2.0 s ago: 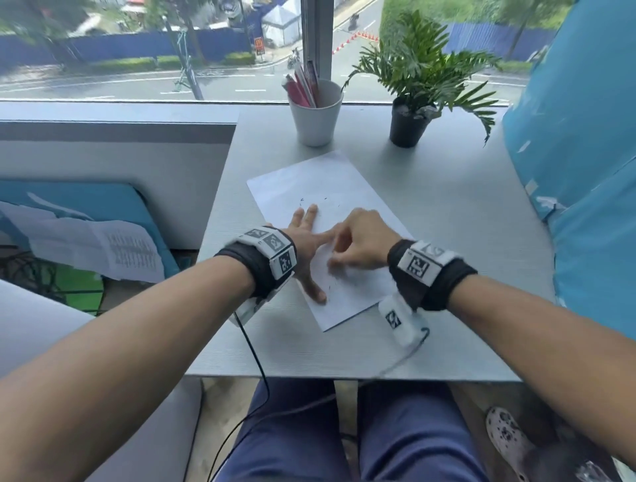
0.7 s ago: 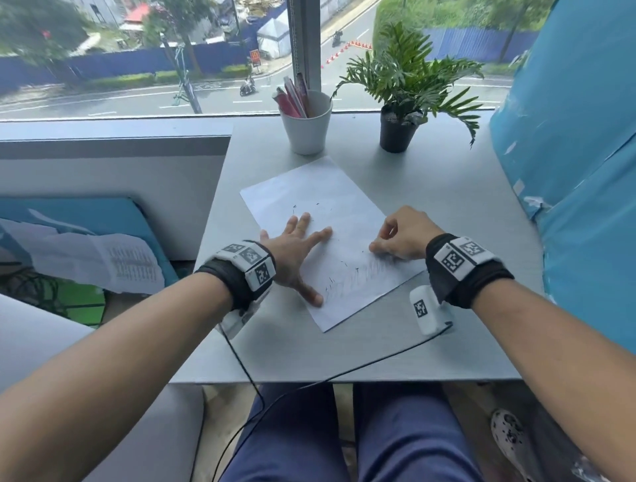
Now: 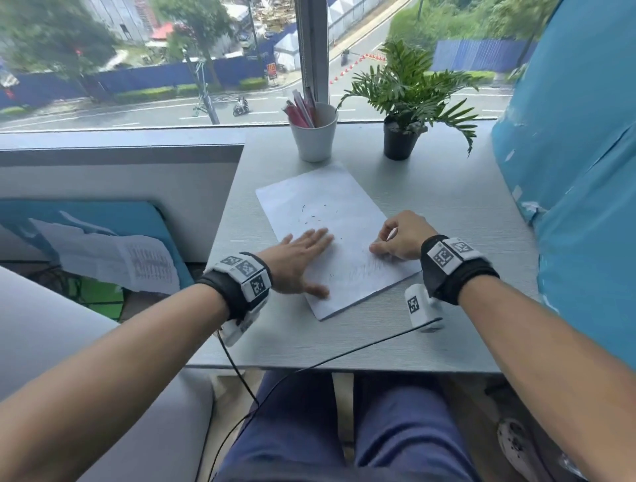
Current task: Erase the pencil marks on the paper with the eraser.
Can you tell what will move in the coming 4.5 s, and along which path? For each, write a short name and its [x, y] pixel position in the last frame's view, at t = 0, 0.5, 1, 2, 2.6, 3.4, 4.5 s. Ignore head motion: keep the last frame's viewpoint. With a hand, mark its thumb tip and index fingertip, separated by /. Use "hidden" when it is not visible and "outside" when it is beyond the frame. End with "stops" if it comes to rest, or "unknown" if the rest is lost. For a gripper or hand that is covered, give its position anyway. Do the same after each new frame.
small white eraser: [375, 250] [329, 264] [320, 291] [338, 270] [344, 266] [337, 285] hidden
left hand: [331, 291]/[329, 233] [327, 317]/[326, 240] [328, 320]/[327, 240] [329, 325]/[338, 242] [330, 325]/[339, 241] [329, 325]/[339, 241] [335, 318]/[355, 241]
right hand: [371, 249]/[381, 248] [326, 266]/[333, 263] [322, 292]/[325, 297] [339, 268]/[343, 270] [344, 264]/[347, 264] [340, 282]/[345, 283] [336, 298]/[338, 299]

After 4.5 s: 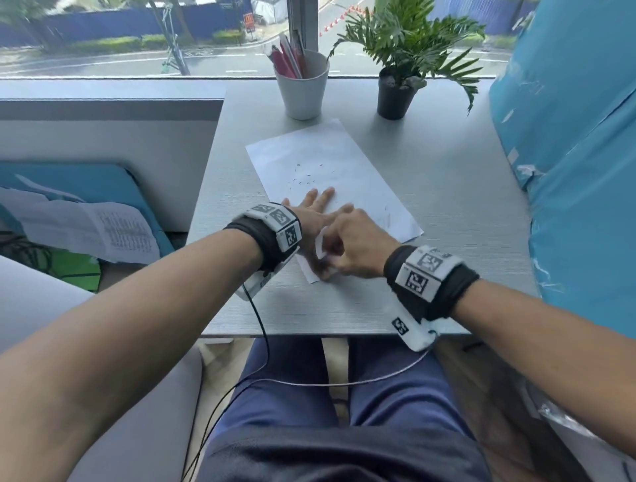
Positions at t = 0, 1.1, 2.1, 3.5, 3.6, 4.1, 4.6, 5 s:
white sheet of paper: [330, 195] [328, 197] [314, 201] [302, 204] stops
small white eraser: hidden [354, 223] [370, 206] [343, 247] [354, 226] [365, 207] [346, 246] [349, 247]
left hand: [328, 284]/[349, 205] [329, 284]/[354, 206] [340, 282]/[348, 208] [340, 271]/[348, 199] [340, 270]/[350, 199] [339, 270]/[357, 198] [339, 273]/[358, 197] [337, 275]/[363, 200]
right hand: [329, 263]/[332, 264] [353, 223]/[358, 225] [374, 206]/[375, 207] [348, 247]/[351, 245] [356, 227]/[359, 224] [365, 205]/[368, 204] [352, 246]/[353, 242] [353, 250]/[355, 247]

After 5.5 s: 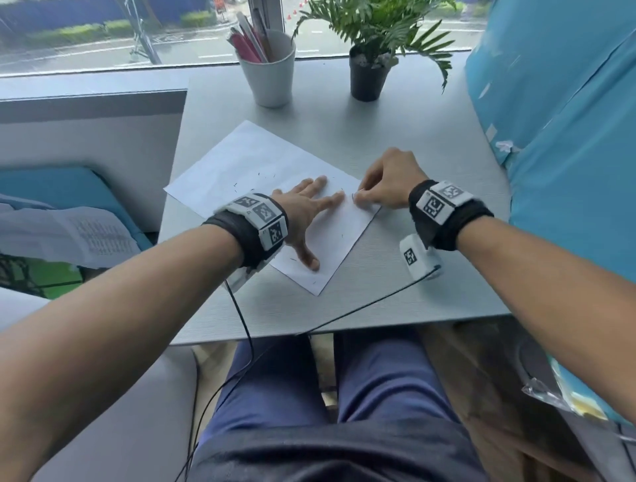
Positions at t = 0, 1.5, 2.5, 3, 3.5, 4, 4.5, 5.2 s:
small white eraser: [355, 197] [361, 207] [340, 212] [341, 202] [351, 187] [330, 221] [352, 211] [352, 188]
left hand: [315, 271]/[341, 190] [346, 248]/[343, 197] [344, 255]/[347, 184] [346, 255]/[348, 182] [346, 254]/[343, 176] [346, 256]/[344, 177] [345, 259]/[349, 181] [322, 260]/[348, 206]
right hand: [356, 197]/[360, 195] [362, 207]/[366, 206] [342, 215]/[345, 211] [341, 202]/[345, 201] [349, 186]/[352, 185] [333, 222]/[334, 219] [353, 211]/[357, 208] [349, 193]/[351, 191]

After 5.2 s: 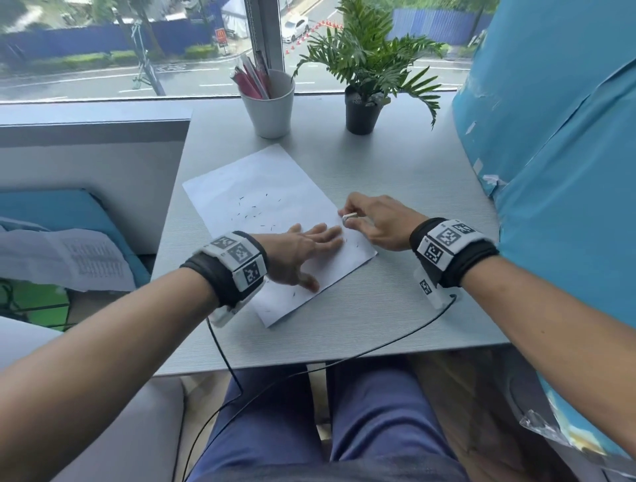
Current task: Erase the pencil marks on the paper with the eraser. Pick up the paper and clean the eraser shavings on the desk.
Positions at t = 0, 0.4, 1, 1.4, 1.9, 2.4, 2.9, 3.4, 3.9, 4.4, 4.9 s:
white sheet of paper: [273, 227] [280, 209] [276, 203] [276, 204] [277, 204] [279, 209] [277, 211] [275, 211] [275, 214] [276, 220] [274, 241]
small white eraser: [348, 217] [328, 210] [323, 210] [324, 212] [324, 212] [316, 227] [309, 242] [301, 259] [308, 215] [336, 235] [347, 226]
left hand: [319, 287]/[343, 234] [304, 272]/[332, 227] [330, 280]/[316, 228] [330, 276]/[316, 227] [305, 275]/[323, 244] [311, 280]/[308, 230] [301, 270]/[310, 219] [299, 277]/[309, 208] [298, 279]/[303, 204] [315, 269]/[308, 204] [243, 193]/[239, 170]
right hand: [345, 221]/[347, 220] [330, 211]/[336, 212] [324, 212]/[332, 213] [323, 213]/[331, 214] [325, 218]/[331, 218] [321, 223]/[326, 222] [322, 224]/[327, 223] [301, 255]/[307, 258] [306, 217]/[312, 222] [332, 235]/[337, 236] [343, 236]/[347, 239]

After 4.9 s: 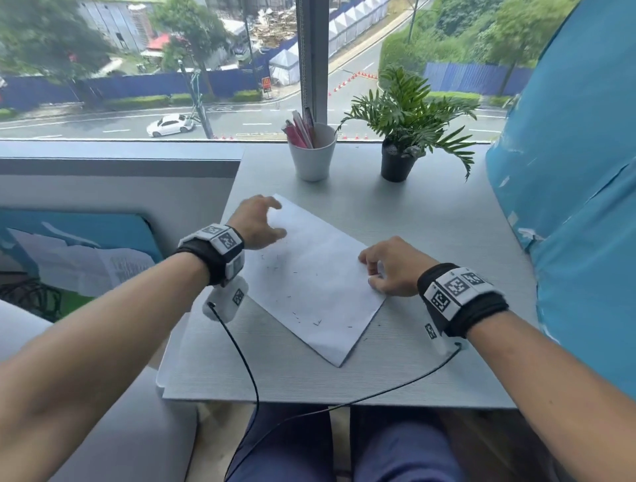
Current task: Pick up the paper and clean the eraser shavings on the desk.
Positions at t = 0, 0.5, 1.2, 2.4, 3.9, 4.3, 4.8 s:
white sheet of paper: [308, 277] [297, 268] [287, 256] [275, 200] [561, 114] [525, 138] [536, 127]
dark eraser shavings: [298, 296] [298, 296] [291, 287] [300, 259] [300, 259] [282, 265] [292, 259]
left hand: [283, 230]/[281, 209] [235, 247]/[215, 235] [189, 264]/[189, 263] [193, 250]/[194, 246] [458, 368]/[473, 329] [361, 305]/[341, 256] [408, 286]/[396, 248]
right hand: [375, 278]/[379, 281] [366, 268]/[368, 271] [370, 266]/[379, 268] [371, 200]/[378, 195] [538, 162]/[534, 163] [538, 176]/[532, 178] [543, 159]/[537, 164]

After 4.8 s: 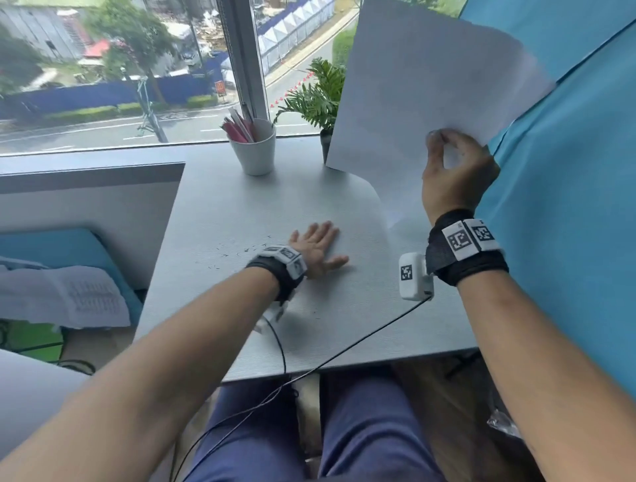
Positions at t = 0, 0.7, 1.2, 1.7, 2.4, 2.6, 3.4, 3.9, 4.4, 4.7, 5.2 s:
white sheet of paper: [427, 104] [429, 119] [442, 103] [434, 130] [438, 132] [424, 133] [429, 114] [415, 129] [414, 137] [406, 145] [386, 240]
left hand: [351, 260]/[339, 228] [326, 255]/[311, 227] [342, 363]/[358, 313] [321, 377]/[345, 329] [262, 300]/[261, 251] [350, 343]/[358, 292] [358, 283]/[355, 248] [342, 239]/[321, 206] [293, 243]/[259, 226] [304, 249]/[288, 208] [344, 290]/[351, 254]
right hand: [437, 132]/[434, 137] [433, 141]/[433, 143] [443, 131]/[440, 132] [438, 148]/[437, 150] [442, 152]/[438, 153] [430, 155]/[428, 155] [437, 137]/[434, 141] [424, 144]/[423, 148] [420, 145]/[424, 147] [417, 148]/[421, 150] [387, 241]/[389, 237]

